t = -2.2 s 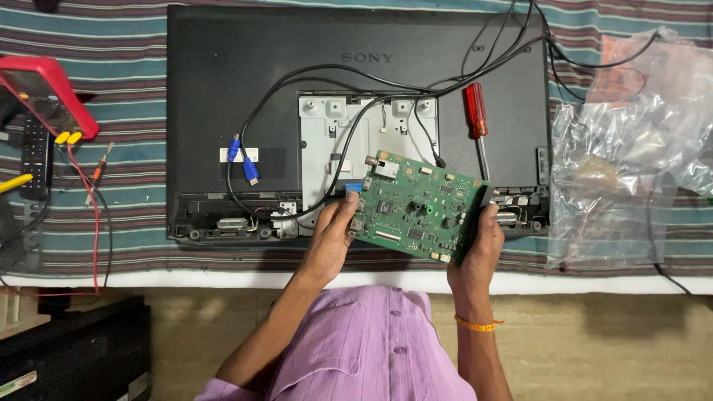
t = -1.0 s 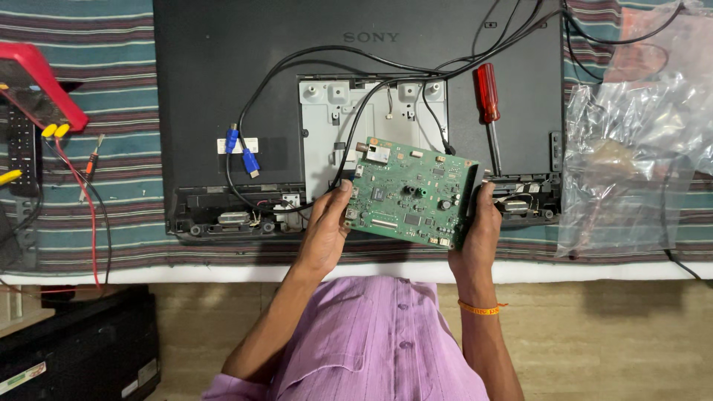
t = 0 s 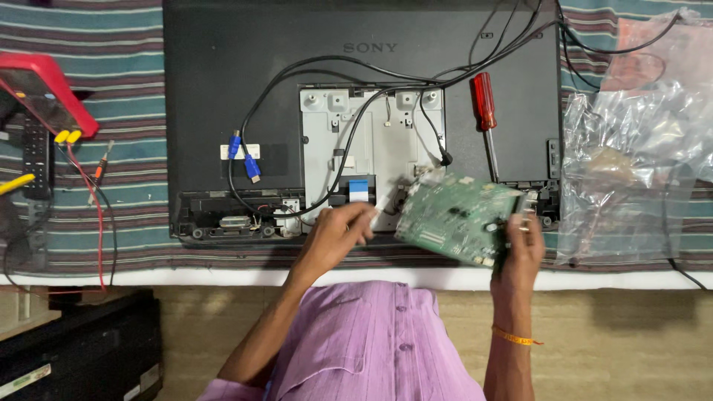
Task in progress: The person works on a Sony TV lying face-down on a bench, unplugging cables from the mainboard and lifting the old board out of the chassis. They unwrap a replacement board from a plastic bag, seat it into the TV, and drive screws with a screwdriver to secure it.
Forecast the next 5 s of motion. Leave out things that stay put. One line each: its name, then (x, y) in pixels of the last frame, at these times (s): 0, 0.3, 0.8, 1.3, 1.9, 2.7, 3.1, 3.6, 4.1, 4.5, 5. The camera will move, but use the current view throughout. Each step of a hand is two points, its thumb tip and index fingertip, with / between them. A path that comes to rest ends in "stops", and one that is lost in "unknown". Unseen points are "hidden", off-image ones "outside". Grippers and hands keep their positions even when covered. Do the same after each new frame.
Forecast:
green circuit board: (461, 218) (445, 174) (390, 136) (396, 136) (380, 147) (379, 155) (375, 155) (377, 153) (368, 156) stops
thin wire with white connector: (388, 124) (388, 124) hidden hidden hidden hidden hidden hidden (395, 103) (392, 107) (392, 119)
left hand: (372, 212)/(374, 217) (361, 174)/(366, 158) (346, 178)/(328, 154) (375, 208)/(361, 196) (408, 228)/(404, 201) (403, 239)/(402, 228) (399, 232)/(399, 218) (405, 108)/(390, 98) (384, 104)/(403, 96) (398, 113)/(401, 103) (376, 101)/(369, 95)
right hand: (512, 216)/(508, 210) (499, 175)/(498, 162) (430, 132)/(430, 120) (437, 136)/(451, 117) (418, 139)/(427, 113) (418, 147)/(426, 127) (411, 145)/(430, 128) (414, 142)/(428, 127) (411, 145)/(422, 132) (412, 146)/(423, 132) (417, 142)/(422, 133)

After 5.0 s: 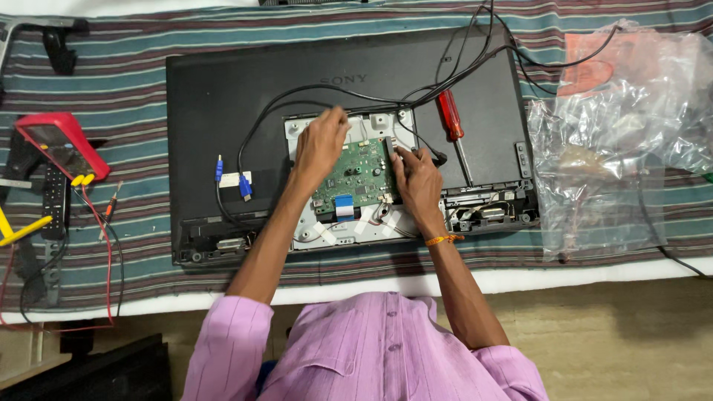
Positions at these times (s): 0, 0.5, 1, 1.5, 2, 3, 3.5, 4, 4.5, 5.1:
left hand: (350, 123)/(343, 119) (334, 186)/(336, 167) (331, 189)/(334, 172) (332, 190)/(335, 171) (371, 190)/(373, 168) (379, 188)/(381, 170) stops
right hand: (393, 156)/(398, 148) (398, 155)/(402, 143) (398, 163)/(403, 144) (398, 167)/(405, 149) (400, 198)/(406, 184) (373, 141)/(371, 136) (368, 137)/(364, 131) stops

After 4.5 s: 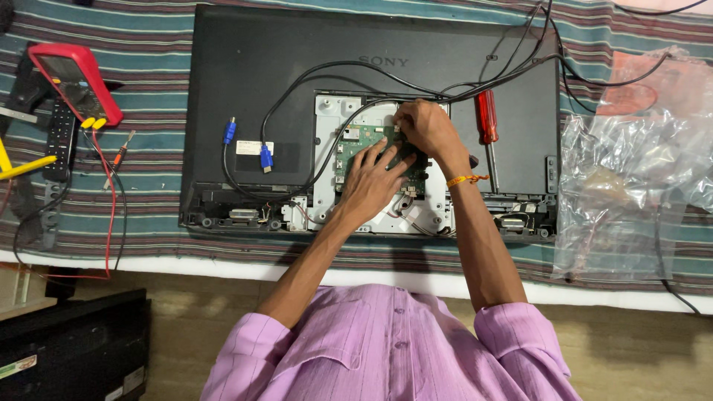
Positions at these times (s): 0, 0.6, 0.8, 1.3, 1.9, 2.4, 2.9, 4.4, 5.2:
red-handled screwdriver: (488, 137) (488, 137) (488, 137) (488, 137) (488, 137) (488, 137) (488, 137) (486, 142) (484, 209)
left hand: (403, 180)/(411, 158) (403, 179)/(409, 161) (403, 179)/(409, 160) (404, 180)/(411, 160) (404, 180)/(409, 161) (402, 181)/(409, 161) (404, 181)/(406, 164) (151, 165)/(148, 171) (387, 197)/(400, 194)
right hand: (401, 119)/(397, 115) (399, 122)/(396, 115) (399, 120)/(396, 114) (401, 122)/(396, 115) (410, 127)/(395, 119) (409, 125)/(397, 120) (407, 134)/(397, 125) (488, 156)/(492, 163) (442, 205)/(441, 200)

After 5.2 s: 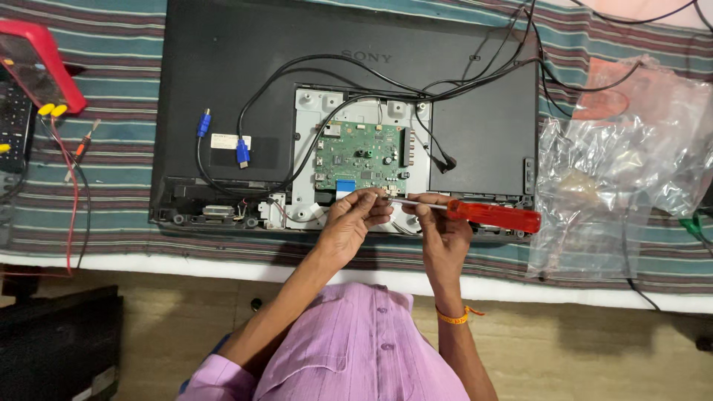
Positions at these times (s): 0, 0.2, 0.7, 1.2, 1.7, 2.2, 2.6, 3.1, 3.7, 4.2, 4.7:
red-handled screwdriver: (462, 209) (460, 209) (459, 217) (463, 198) (439, 179) (435, 179) (433, 170) (425, 178) (427, 166) (425, 180) (426, 176)
left hand: (368, 196)/(380, 193) (371, 198)/(382, 194) (375, 201)/(385, 200) (361, 191)/(374, 187) (365, 198)/(375, 199) (365, 200)/(375, 200) (366, 199)/(375, 201) (405, 186)/(403, 160) (429, 181)/(434, 156) (418, 193)/(426, 173) (405, 184)/(409, 179)
right hand: (422, 205)/(421, 199) (419, 204)/(418, 200) (409, 211)/(408, 203) (415, 194)/(414, 190) (414, 189)/(414, 183) (410, 187)/(413, 181) (407, 187)/(413, 182) (408, 189)/(417, 182) (467, 184)/(484, 157) (435, 178)/(433, 158) (436, 178)/(431, 154)

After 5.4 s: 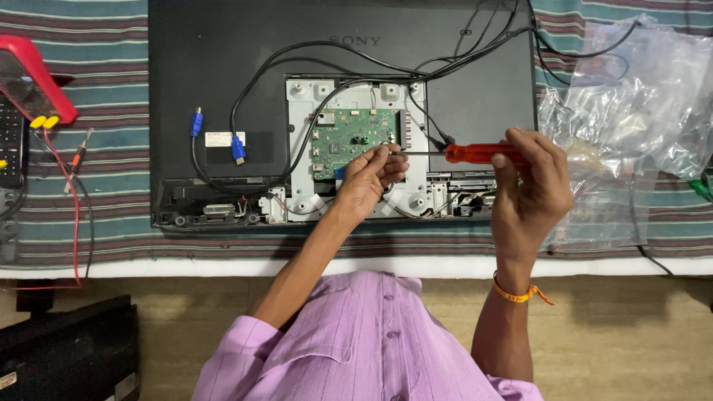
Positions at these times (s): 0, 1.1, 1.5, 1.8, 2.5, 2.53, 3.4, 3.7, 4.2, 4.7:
red-handled screwdriver: (460, 154) (456, 160) (455, 161) (454, 168) (465, 165) (465, 165) (436, 161) (430, 161) (423, 159) (424, 158)
small screw: (391, 153) (389, 152) (389, 155) (391, 158) (403, 157) (404, 157) (394, 174) stops
left hand: (384, 149)/(397, 148) (380, 149)/(391, 148) (378, 150)/(390, 152) (381, 151)/(392, 154) (377, 151)/(384, 142) (376, 152)/(382, 143) (391, 196)/(393, 164) stops
right hand: (496, 151)/(509, 134) (491, 164)/(504, 149) (493, 168)/(499, 152) (493, 179)/(494, 175) (477, 176)/(527, 152) (477, 176)/(528, 151) (445, 166)/(467, 129) (433, 167)/(454, 127) (417, 165)/(433, 130) (413, 162)/(432, 114)

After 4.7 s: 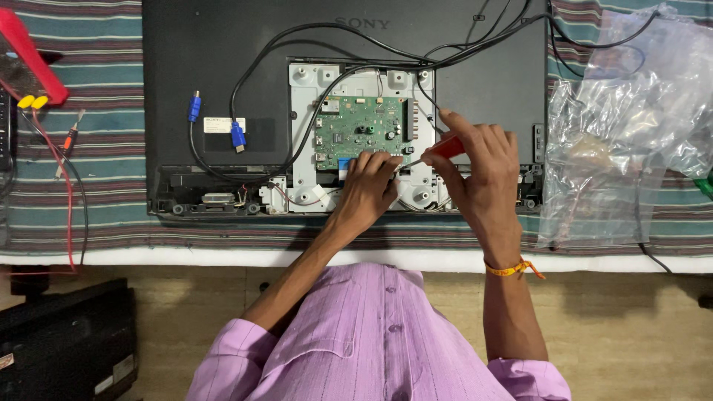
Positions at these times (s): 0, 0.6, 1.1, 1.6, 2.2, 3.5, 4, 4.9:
red-handled screwdriver: (435, 153) (436, 155) (429, 154) (424, 151) (413, 145) (440, 148) stops
left hand: (395, 186)/(399, 159) (396, 186)/(399, 160) (394, 185)/(400, 160) (394, 185)/(400, 160) (408, 166)/(405, 160) (418, 167)/(422, 157) stops
right hand: (423, 156)/(446, 106) (421, 158)/(448, 116) (421, 164)/(436, 112) (411, 159)/(422, 104) (407, 160)/(403, 113) (422, 147)/(452, 121) (428, 149)/(442, 115) (427, 145)/(455, 119)

